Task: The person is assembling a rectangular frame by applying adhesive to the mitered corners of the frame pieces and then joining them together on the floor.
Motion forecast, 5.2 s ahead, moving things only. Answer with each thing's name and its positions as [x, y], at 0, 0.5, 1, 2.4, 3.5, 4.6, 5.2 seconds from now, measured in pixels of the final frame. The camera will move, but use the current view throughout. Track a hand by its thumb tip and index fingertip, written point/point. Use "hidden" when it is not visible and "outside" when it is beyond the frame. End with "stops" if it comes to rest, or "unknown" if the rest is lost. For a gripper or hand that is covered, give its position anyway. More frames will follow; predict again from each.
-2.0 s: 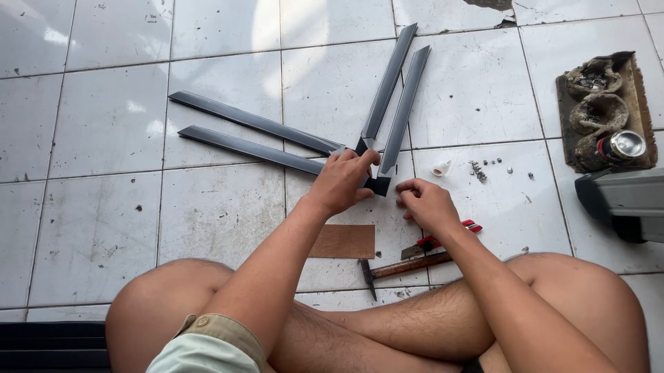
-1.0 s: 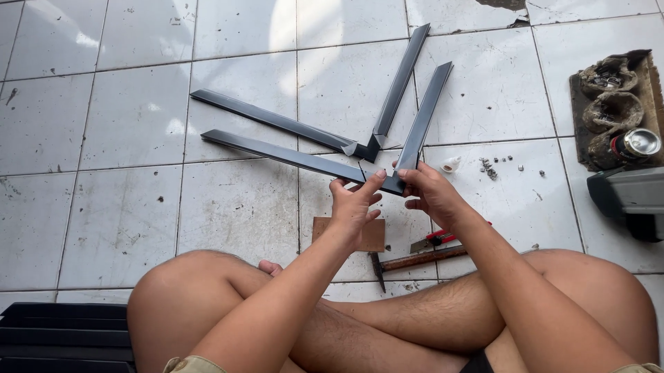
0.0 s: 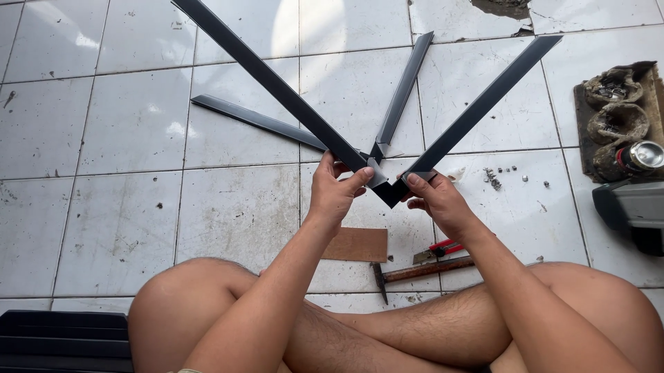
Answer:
dark L-shaped frame half: [296, 106] [310, 103] [318, 95] [327, 91] [353, 97] stops
small white glue bottle: [456, 176] [456, 176] [456, 176] [456, 176] [398, 200] stops
left hand: [372, 170]/[349, 153] [369, 168]/[352, 145] [368, 180]/[333, 134] [363, 195]/[361, 172] [365, 199]/[370, 179] stops
right hand: [412, 175]/[402, 182] [406, 185]/[402, 183] [393, 195]/[398, 188] [455, 189]/[474, 159] [394, 211]/[389, 200] [390, 207]/[388, 202] [388, 206]/[388, 203]

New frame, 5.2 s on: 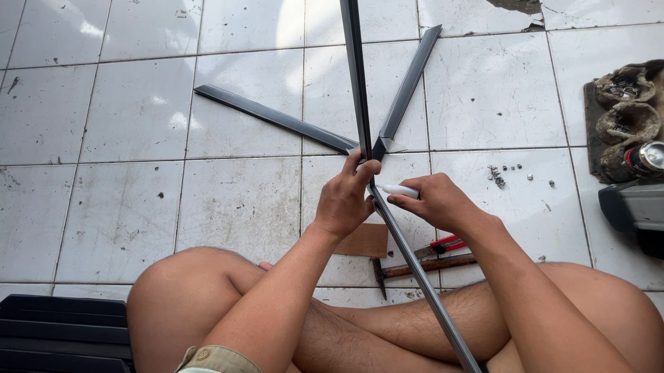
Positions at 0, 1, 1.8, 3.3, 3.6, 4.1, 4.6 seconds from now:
dark L-shaped frame half: [359, 88] [359, 90] [349, 91] [284, 94] stops
small white glue bottle: [403, 192] [415, 177] [411, 180] stops
left hand: [368, 193]/[375, 171] [369, 192]/[374, 170] [368, 194]/[372, 167] [367, 177]/[378, 167] stops
right hand: [393, 200]/[394, 197] [406, 181]/[408, 173] [402, 186]/[404, 175] [405, 192]/[401, 185] stops

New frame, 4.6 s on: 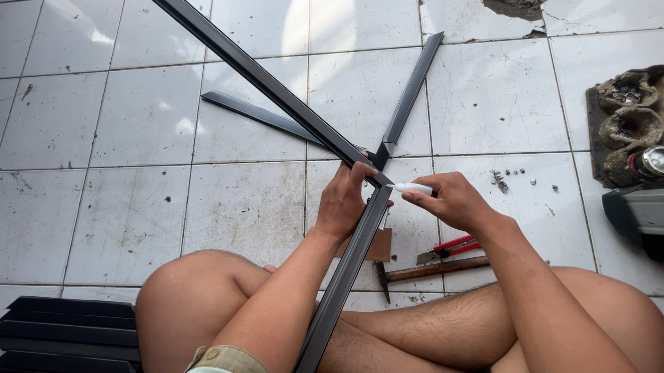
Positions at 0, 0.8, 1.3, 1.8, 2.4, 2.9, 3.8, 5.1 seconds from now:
dark L-shaped frame half: [286, 102] [283, 101] [277, 115] [276, 118] [280, 117] [281, 102] [318, 133] [316, 122]
small white glue bottle: [414, 189] [417, 188] [454, 163] [456, 166] stops
left hand: [367, 180]/[379, 171] [369, 183]/[378, 170] [381, 194]/[369, 172] [392, 196]/[367, 168] [380, 186]/[371, 167] [382, 194]/[363, 176] [362, 156]/[362, 166] [322, 156]/[355, 165]
right hand: [408, 195]/[405, 194] [409, 194]/[408, 191] [450, 167]/[451, 156] [443, 185]/[445, 163] [410, 199]/[380, 181] [369, 232]/[372, 188] [444, 157]/[417, 165] [449, 152]/[427, 160]

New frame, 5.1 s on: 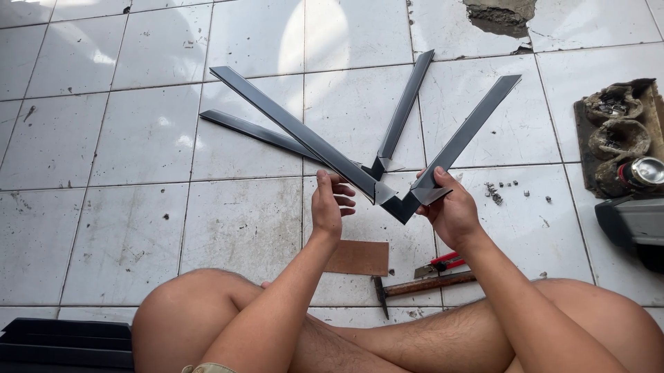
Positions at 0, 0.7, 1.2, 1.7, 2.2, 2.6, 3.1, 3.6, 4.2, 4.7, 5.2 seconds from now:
dark L-shaped frame half: [311, 140] [317, 116] [315, 150] [286, 185] [278, 219] [275, 212] [261, 223] [311, 169] [383, 125] [372, 128] [374, 120]
dark L-shaped frame half: [287, 144] [287, 149] [266, 128] [243, 140] [243, 140] [243, 140] [243, 140] [234, 150] [233, 143] [226, 133] [223, 136]
left hand: [317, 172]/[350, 180] [379, 168]/[369, 157] [349, 206]/[335, 173] [308, 192]/[323, 181] [311, 206]/[313, 189] [301, 193]/[298, 174] [293, 186]/[291, 171] [330, 210]/[320, 170] [305, 218]/[315, 210] [323, 221]/[340, 207] [371, 225]/[363, 208]
right hand: [440, 167]/[420, 175] [450, 164]/[428, 169] [456, 169]/[436, 178] [477, 186]/[429, 177] [336, 229]/[319, 256] [282, 290]/[264, 319] [213, 303]/[223, 308] [316, 194]/[314, 203] [402, 189]/[405, 183] [392, 204]/[392, 196] [390, 189]/[374, 189]

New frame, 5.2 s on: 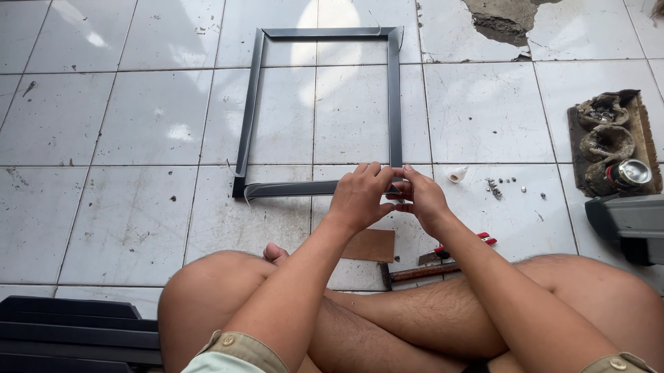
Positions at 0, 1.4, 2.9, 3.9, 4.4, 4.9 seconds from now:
left hand: [391, 201]/[385, 184] [357, 193]/[366, 177] [378, 180]/[369, 165] [363, 187]/[361, 171] [364, 191]/[363, 172] [368, 192]/[367, 171]
right hand: [409, 168]/[391, 170] [394, 192]/[390, 178] [397, 181]/[395, 172] [383, 188]/[385, 161] [377, 190]/[376, 182] [391, 170]/[392, 170]

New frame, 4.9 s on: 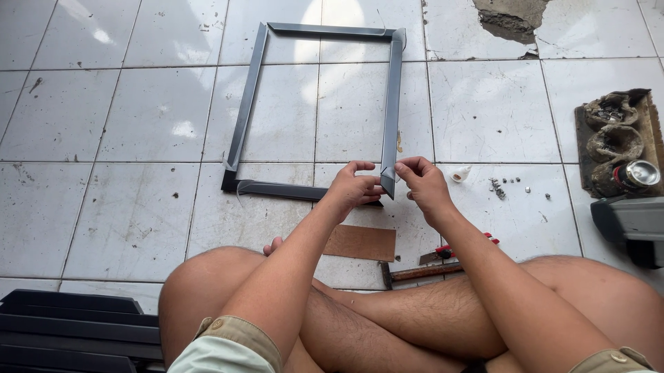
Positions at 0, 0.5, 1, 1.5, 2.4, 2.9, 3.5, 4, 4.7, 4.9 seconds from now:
left hand: [372, 187]/[372, 166] [361, 207]/[368, 185] [362, 201]/[369, 187] [365, 202]/[371, 190] [363, 201]/[373, 188] [364, 201]/[374, 189] [368, 202]/[374, 189] [369, 203]/[371, 190] [371, 201]/[379, 189] [370, 201]/[383, 187]
right hand: [396, 166]/[397, 166] [401, 179]/[406, 173] [394, 191]/[396, 177] [393, 187]/[394, 200] [385, 186]/[397, 201] [394, 187]/[398, 203] [391, 188]/[398, 202] [394, 188]/[400, 203] [397, 196]/[399, 206] [398, 205]/[395, 208]

